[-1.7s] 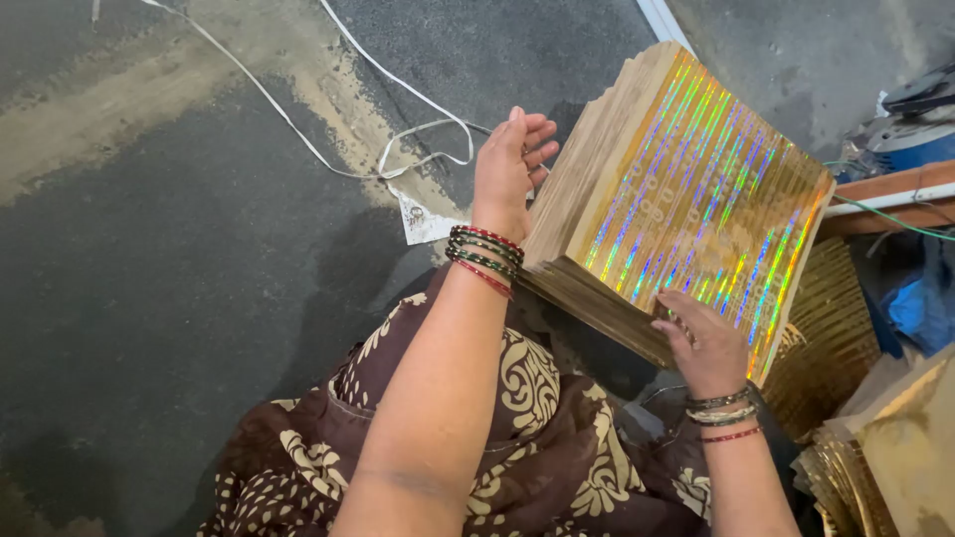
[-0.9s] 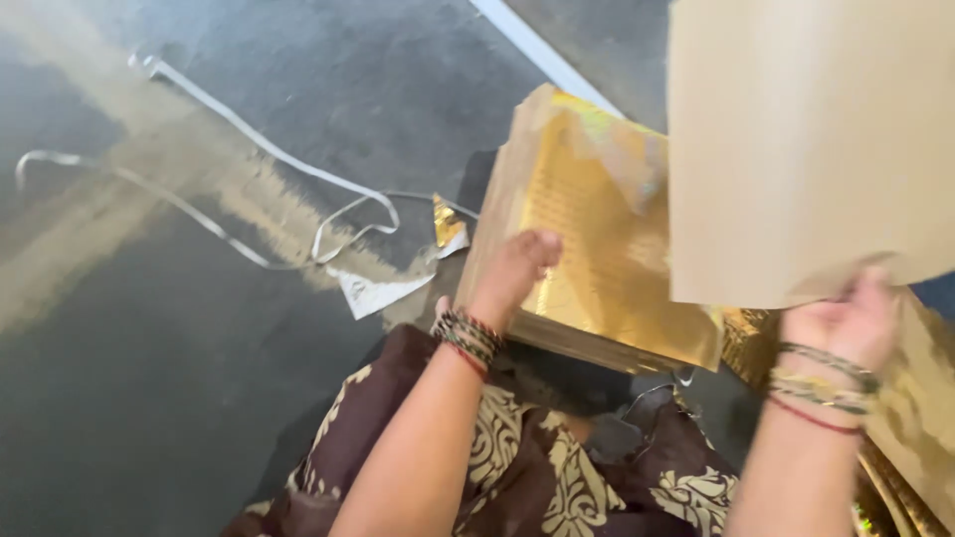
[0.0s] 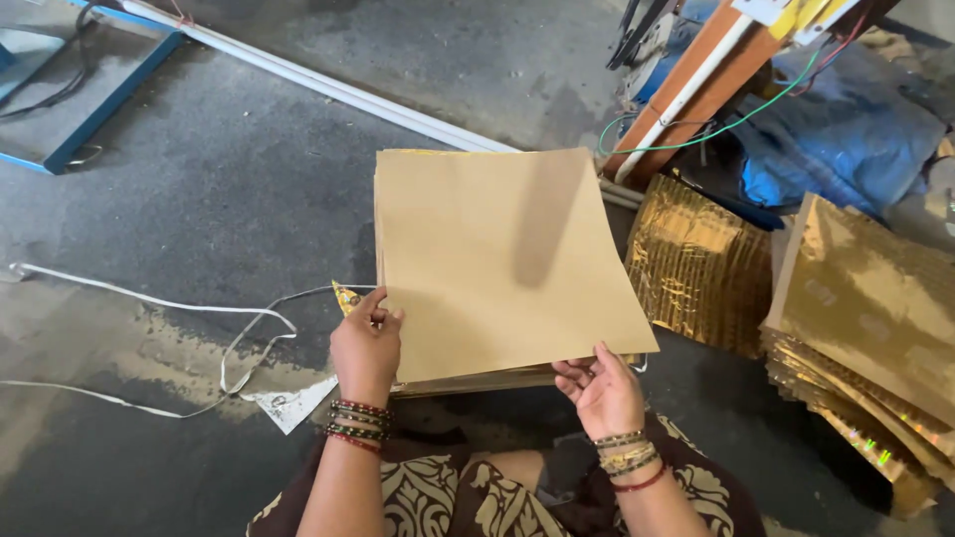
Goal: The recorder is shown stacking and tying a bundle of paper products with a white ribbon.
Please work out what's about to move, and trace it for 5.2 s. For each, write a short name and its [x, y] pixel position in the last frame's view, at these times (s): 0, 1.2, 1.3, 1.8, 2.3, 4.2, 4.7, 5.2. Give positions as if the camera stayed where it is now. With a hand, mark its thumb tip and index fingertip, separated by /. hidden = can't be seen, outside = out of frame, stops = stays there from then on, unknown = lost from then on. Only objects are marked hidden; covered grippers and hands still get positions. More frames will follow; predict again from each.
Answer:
white ribbon: [306, 292] [616, 300] [604, 300] [572, 310] [553, 292] hidden [689, 223] [631, 194]
left hand: [400, 315]/[384, 293] [511, 296]/[484, 256] [560, 283]/[533, 243] [588, 288]/[566, 233] [583, 284]/[562, 227] [577, 273]/[556, 223] [583, 270]/[563, 221] [581, 245]/[556, 204]
right hand: [604, 346]/[588, 346] [688, 313]/[677, 319] [663, 320]/[658, 321] [636, 324]/[638, 323] [614, 336]/[633, 324] unknown

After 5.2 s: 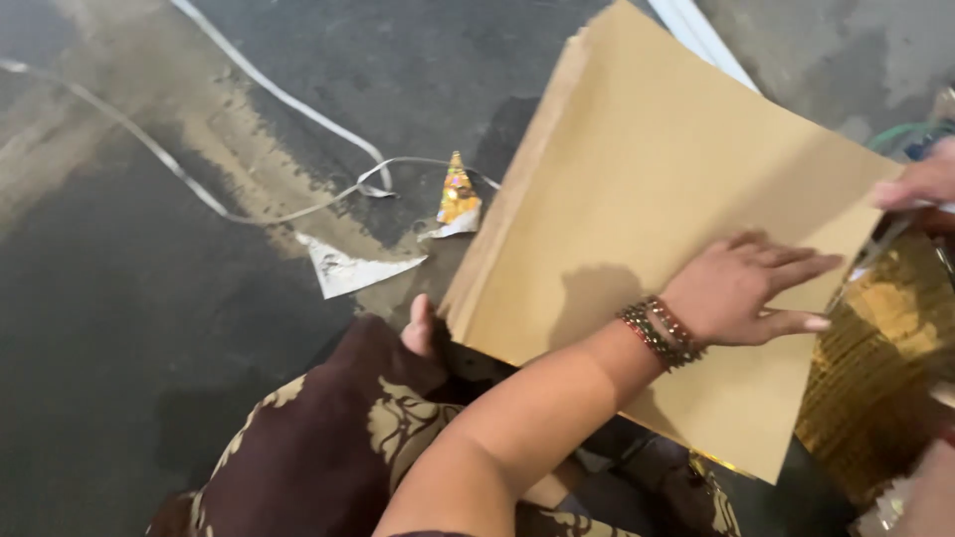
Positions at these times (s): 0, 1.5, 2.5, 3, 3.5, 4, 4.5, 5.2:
white ribbon: [873, 251] [775, 245] [694, 261] [694, 252] [699, 258] [693, 262] [667, 276] [628, 225]
left hand: [816, 328]/[828, 249] [735, 168]/[740, 192] [633, 195]/[583, 189] [600, 139]/[583, 135] [586, 155]/[576, 150] [563, 144]/[553, 140] [588, 157]/[579, 147] [608, 152]/[604, 139]
right hand: [940, 154]/[925, 149] [782, 364]/[819, 333] [778, 375]/[807, 340] [796, 384]/[817, 346] [802, 381]/[822, 341] [804, 381]/[822, 347] [591, 459]/[629, 405] [596, 206]/[599, 199]

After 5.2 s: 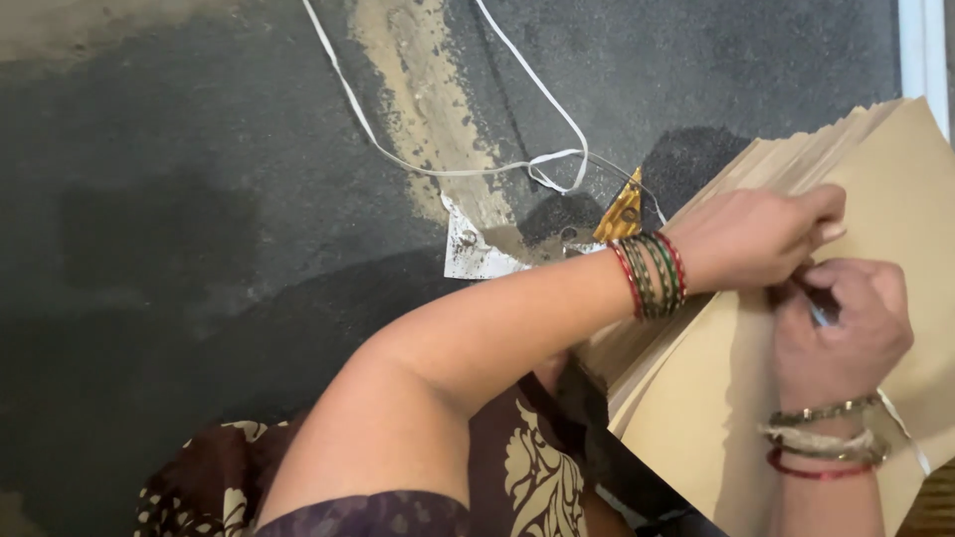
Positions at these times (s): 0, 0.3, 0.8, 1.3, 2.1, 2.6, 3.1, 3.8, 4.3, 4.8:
white ribbon: [824, 313] [874, 374] [866, 363] [881, 363] [945, 278] [772, 211] [613, 150] [846, 255] [799, 254] [915, 385]
left hand: [827, 236]/[824, 222] [681, 163]/[693, 140] [761, 262]/[757, 262] [901, 200]/[863, 157] [778, 403]/[828, 314] [781, 409]/[828, 323] [776, 407]/[830, 324] [678, 170]/[685, 133] [736, 292]/[734, 291] [834, 249]/[815, 236]
right hand: [795, 283]/[807, 278] [785, 267]/[795, 278] [778, 260]/[782, 275] [792, 242]/[799, 230] [898, 265]/[888, 293] unknown

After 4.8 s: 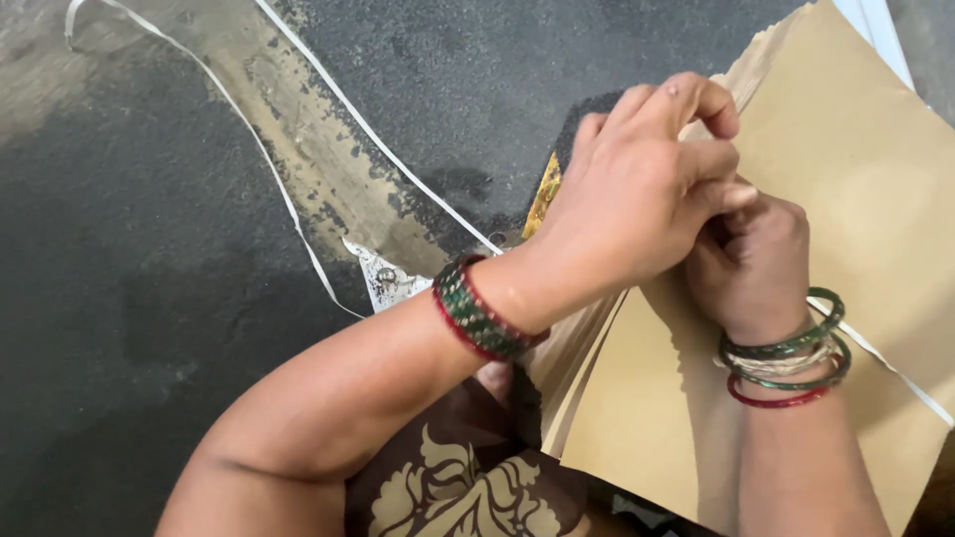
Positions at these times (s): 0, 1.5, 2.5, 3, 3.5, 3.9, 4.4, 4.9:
white ribbon: [851, 333] [874, 344] [734, 274] [871, 341] [685, 230] [696, 231] [690, 217] [710, 232]
left hand: [741, 195]/[720, 183] [677, 182]/[671, 212] [681, 209]/[682, 191] [662, 228]/[648, 239] [656, 215]/[658, 215] [667, 219]/[674, 218] [661, 217]/[658, 181] [657, 219]/[668, 211]
right hand: [691, 202]/[692, 216] [717, 219]/[723, 213] [739, 206]/[718, 217] [747, 206]/[726, 218] [749, 214]/[734, 226] [682, 119]/[674, 128] [669, 114]/[674, 113] [659, 127]/[670, 120]

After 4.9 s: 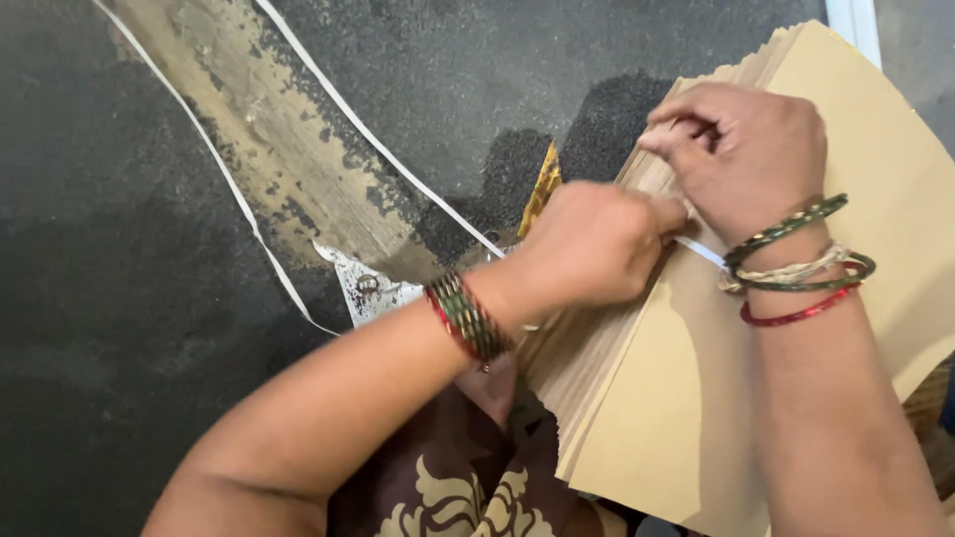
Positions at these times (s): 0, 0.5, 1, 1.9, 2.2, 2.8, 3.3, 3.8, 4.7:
white ribbon: [704, 252] [656, 266] [673, 285] [874, 372] [832, 343] [626, 216] [747, 284] [750, 283] [697, 241]
left hand: [649, 236]/[660, 228] [664, 256]/[664, 260] [668, 242]/[677, 263] [690, 177]/[659, 186] [679, 156]/[653, 160] [644, 278]/[648, 252] [669, 273]/[661, 261] [665, 270]/[703, 240] [672, 238]/[657, 221]
right hand: [652, 138]/[664, 130] [698, 281]/[686, 271] [689, 279]/[691, 271] [690, 256]/[706, 263] [694, 285]/[687, 284] [684, 159]/[689, 169] [633, 185]/[631, 179] [610, 226]/[606, 217] [696, 239]/[708, 233]

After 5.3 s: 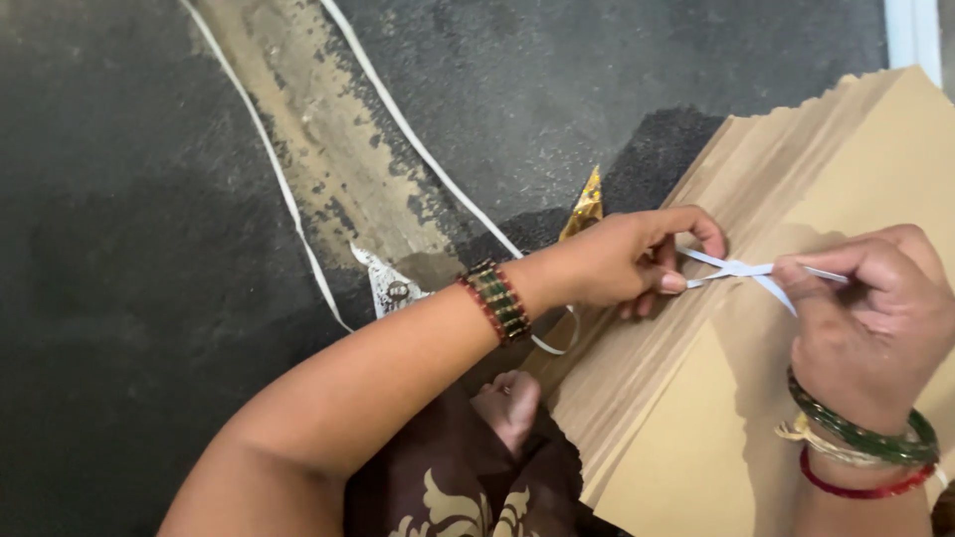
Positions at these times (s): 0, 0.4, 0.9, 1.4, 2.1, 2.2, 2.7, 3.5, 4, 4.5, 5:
white ribbon: [746, 272] [768, 262] [768, 254] [758, 269] [777, 278] [773, 276] [765, 276] [767, 270] [784, 269] [774, 279] [774, 290]
left hand: [685, 286]/[719, 257] [713, 250]/[737, 225] [722, 243]/[730, 216] [696, 256]/[725, 248] [754, 239]/[720, 254] [756, 243]/[731, 243] [732, 274]/[728, 251] [709, 269]/[729, 225] [706, 270]/[750, 227] [708, 278]/[738, 254] [734, 272]/[724, 267]
right hand: [779, 260]/[795, 271] [792, 252]/[800, 251] [786, 243]/[796, 253] [775, 261]/[799, 259] [778, 258]/[805, 257] [778, 257]/[798, 265] [788, 259]/[808, 252] [761, 212]/[773, 196] [769, 205]/[781, 188] [759, 210]/[778, 207] [756, 208]/[775, 206]

